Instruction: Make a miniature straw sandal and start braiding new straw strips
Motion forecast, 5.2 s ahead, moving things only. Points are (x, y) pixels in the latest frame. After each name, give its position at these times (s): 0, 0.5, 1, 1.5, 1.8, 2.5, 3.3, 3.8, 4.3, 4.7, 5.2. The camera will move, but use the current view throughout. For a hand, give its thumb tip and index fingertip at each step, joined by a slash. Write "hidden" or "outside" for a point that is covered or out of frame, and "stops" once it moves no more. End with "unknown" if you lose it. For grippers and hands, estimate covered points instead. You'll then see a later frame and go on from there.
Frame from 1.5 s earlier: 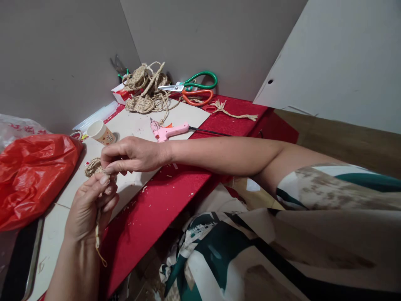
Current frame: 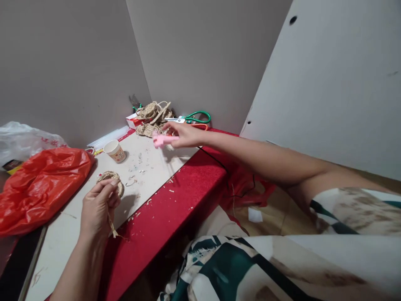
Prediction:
pink hot glue gun: (160, 140) (156, 125) (138, 152) (138, 163) (139, 162) (139, 165) (140, 165) (140, 167) (140, 169) (152, 169) (159, 162)
short braided straw strip: (110, 219) (110, 218) (105, 218) (108, 214) (108, 215) (106, 215) (102, 215) (103, 215) (102, 217) (97, 226) (105, 231)
left hand: (119, 182)/(115, 183) (118, 181)/(115, 182) (111, 180)/(107, 181) (113, 180)/(108, 182) (114, 182)/(109, 181) (113, 181)/(108, 180) (113, 182)/(104, 183) (114, 181)/(104, 189) (113, 181)/(102, 189) (108, 185)/(97, 193) (124, 189)/(121, 192)
right hand: (170, 144)/(163, 132) (146, 135)/(149, 142) (135, 168)/(143, 175) (135, 180)/(126, 184) (136, 180)/(120, 181) (138, 181)/(119, 178) (138, 181)/(120, 176) unknown

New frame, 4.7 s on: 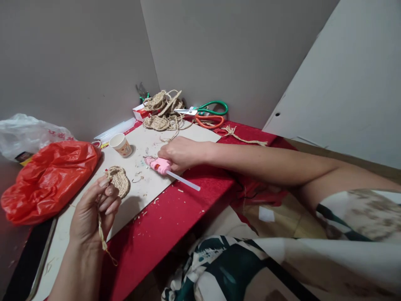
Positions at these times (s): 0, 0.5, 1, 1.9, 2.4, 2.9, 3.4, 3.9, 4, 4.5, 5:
pink hot glue gun: (159, 166) (172, 158) stops
short braided straw strip: (101, 227) (109, 234) (113, 234) (120, 230) (142, 193) (138, 188) (121, 227) (123, 229) (122, 229) (147, 193) (133, 187)
left hand: (112, 184)/(101, 192) (129, 189)/(126, 192) (137, 193)/(134, 196) (140, 189)/(137, 193) (145, 207)/(138, 194) (139, 195)/(133, 190) (137, 187)/(133, 191) (142, 191)/(137, 197) (143, 191)/(137, 196) (144, 198)/(141, 195) (133, 193)/(129, 187)
right hand: (166, 169)/(168, 163) (147, 188)/(125, 171) (143, 196)/(139, 190) (141, 189)/(145, 188) (146, 189)/(148, 190) (146, 181)/(154, 191) (146, 195)/(132, 188) (146, 193)/(148, 189) (148, 194)/(149, 191) (150, 191)/(157, 197) (151, 172)/(167, 186)

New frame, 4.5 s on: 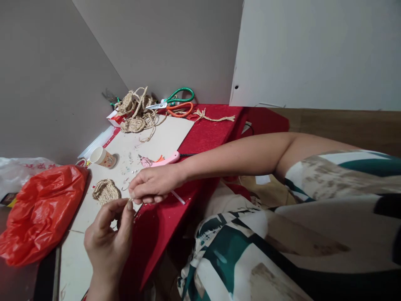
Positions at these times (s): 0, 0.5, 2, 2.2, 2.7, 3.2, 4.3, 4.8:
short braided straw strip: (131, 201) (118, 200) (120, 229) (118, 230) (125, 191) (133, 193) (159, 212) (158, 213)
left hand: (130, 207)/(127, 205) (119, 205)/(113, 201) (125, 198)/(128, 203) (125, 198)/(129, 199) (128, 195)/(124, 197) (136, 198)/(131, 198) (161, 212)/(153, 226) (159, 217)/(152, 220)
right hand: (134, 199)/(140, 203) (131, 180)/(146, 190) (135, 164)/(139, 161) (143, 160)/(161, 168) (162, 165)/(171, 172) (200, 201)/(191, 188) (177, 188)/(174, 188) (174, 192)/(166, 187)

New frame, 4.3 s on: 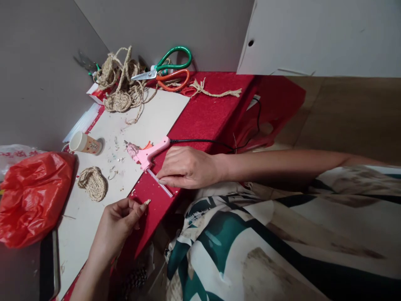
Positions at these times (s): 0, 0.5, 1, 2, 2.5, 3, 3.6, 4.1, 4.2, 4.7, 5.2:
short braided straw strip: (145, 204) (143, 206) (112, 223) (93, 192) (97, 188) (77, 188) (94, 195) (86, 193) (76, 183) (84, 153) (120, 181)
left hand: (146, 205)/(139, 217) (143, 211)/(138, 212) (107, 235)/(97, 233) (98, 205)/(95, 206) (96, 201)/(89, 202) (77, 197)/(81, 187) (55, 200)/(77, 186) (43, 206)/(72, 187) (37, 212)/(64, 192) (72, 201)/(54, 197) (23, 232)/(28, 204)
right hand: (160, 183)/(159, 181) (156, 191)/(148, 184) (128, 207)/(114, 189) (73, 147)/(94, 165) (78, 153)/(74, 144) (82, 152)/(96, 160) (96, 177)/(94, 170) (103, 203)/(106, 197) (90, 194)/(94, 189) (93, 167)/(99, 171) (95, 175)/(111, 175)

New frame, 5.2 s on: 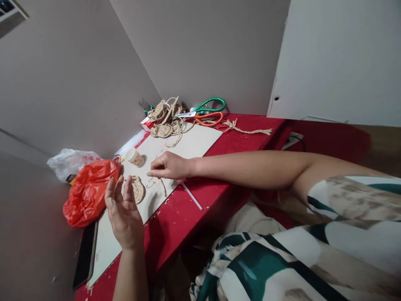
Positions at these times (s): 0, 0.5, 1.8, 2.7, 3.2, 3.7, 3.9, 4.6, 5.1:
left hand: (111, 198)/(114, 182) (132, 186)/(136, 164) (145, 175)/(146, 171) (140, 176)/(140, 180) (123, 177)/(125, 182) (143, 176)/(142, 178) (141, 176)/(141, 179) (129, 180)/(136, 198) unknown
right hand: (148, 176)/(157, 179) (149, 168)/(161, 174) (148, 156)/(145, 181) (150, 149)/(145, 184) (150, 142)/(143, 179) (152, 148)/(147, 181) (154, 148)/(149, 184) (150, 149)/(156, 159) (150, 158)/(160, 160)

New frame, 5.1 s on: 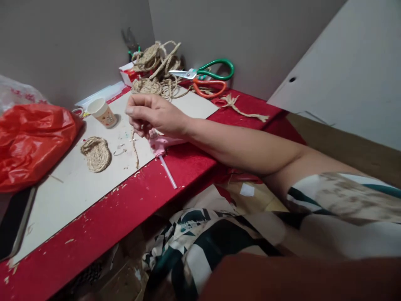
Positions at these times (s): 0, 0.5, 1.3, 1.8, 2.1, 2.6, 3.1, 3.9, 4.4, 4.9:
short braided straw strip: (135, 150) (142, 139) (147, 135) (138, 144) (139, 145) hidden hidden (105, 116) (102, 119) (102, 119)
right hand: (120, 104)/(136, 114) (114, 81)/(140, 104) (118, 65)/(129, 79) (121, 88)/(130, 95) (122, 95)/(132, 97) (120, 94)/(131, 101) (124, 94)/(135, 101) (126, 102)/(130, 108) (128, 104)/(130, 110) (123, 110)/(127, 116)

